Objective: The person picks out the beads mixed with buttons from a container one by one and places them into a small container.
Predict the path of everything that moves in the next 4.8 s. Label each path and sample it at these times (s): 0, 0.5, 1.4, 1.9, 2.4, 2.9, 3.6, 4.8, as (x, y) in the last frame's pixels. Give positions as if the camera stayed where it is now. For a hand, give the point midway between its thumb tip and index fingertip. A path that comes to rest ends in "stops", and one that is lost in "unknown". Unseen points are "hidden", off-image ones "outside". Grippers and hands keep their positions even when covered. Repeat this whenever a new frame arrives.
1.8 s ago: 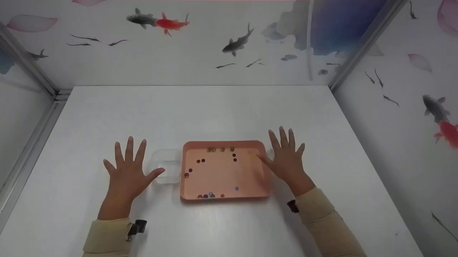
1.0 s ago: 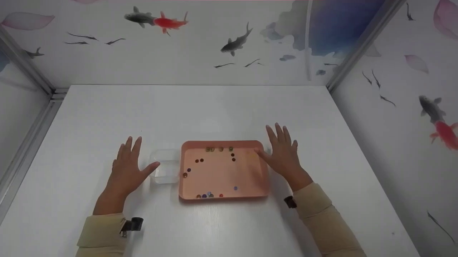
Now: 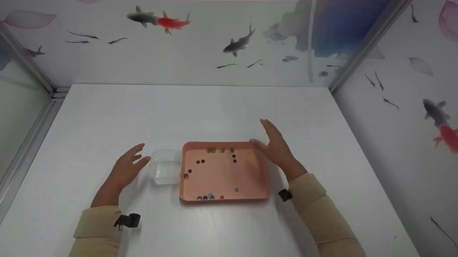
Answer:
right hand: (259, 131) (255, 129) (243, 132) (239, 137) (231, 145) (224, 154) (220, 174) (217, 193)

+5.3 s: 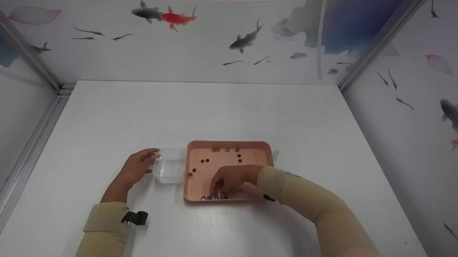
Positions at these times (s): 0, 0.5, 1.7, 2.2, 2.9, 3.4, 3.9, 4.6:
green glass bead: (216, 198) (216, 197) (216, 189) (217, 174) (218, 152) (215, 148) (209, 147) (199, 146)
right hand: (222, 195) (222, 196) (221, 186) unknown

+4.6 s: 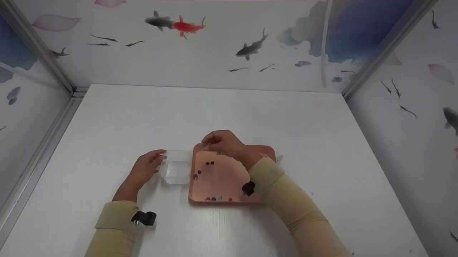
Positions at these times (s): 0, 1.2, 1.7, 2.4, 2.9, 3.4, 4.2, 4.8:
green glass bead: (205, 148) (187, 153) (181, 155) (177, 160) (176, 162) (176, 163) (179, 164) (175, 165)
right hand: (208, 147) (190, 152) (184, 154) (180, 160) (179, 162) (179, 163) (179, 164) (179, 160)

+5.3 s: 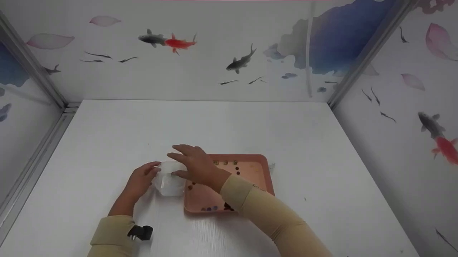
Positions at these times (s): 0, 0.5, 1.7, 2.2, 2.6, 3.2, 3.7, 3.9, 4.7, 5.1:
right hand: (175, 164) (184, 158) (206, 156) (212, 163) (212, 171) (212, 177) (211, 182) (210, 185) (210, 197) (211, 200)

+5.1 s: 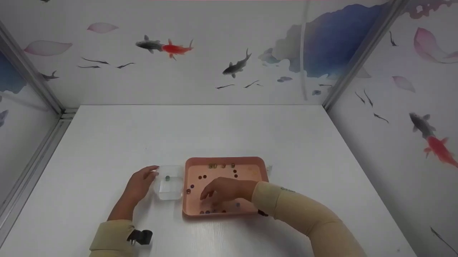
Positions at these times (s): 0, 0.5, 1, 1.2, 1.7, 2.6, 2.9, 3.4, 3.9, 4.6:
dark blue glass bead: (208, 212) (208, 212) (208, 212) (208, 212) (208, 212) hidden hidden hidden (207, 209) (210, 197)

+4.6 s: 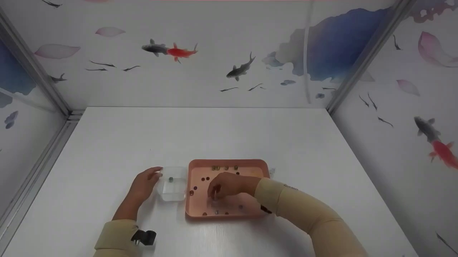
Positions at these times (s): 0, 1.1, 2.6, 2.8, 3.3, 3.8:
dark blue glass bead: (213, 198) (211, 179) (204, 163) (201, 163) (194, 164) (188, 168)
right hand: (215, 198) (216, 180) (206, 162) (204, 162) (197, 163) (190, 166)

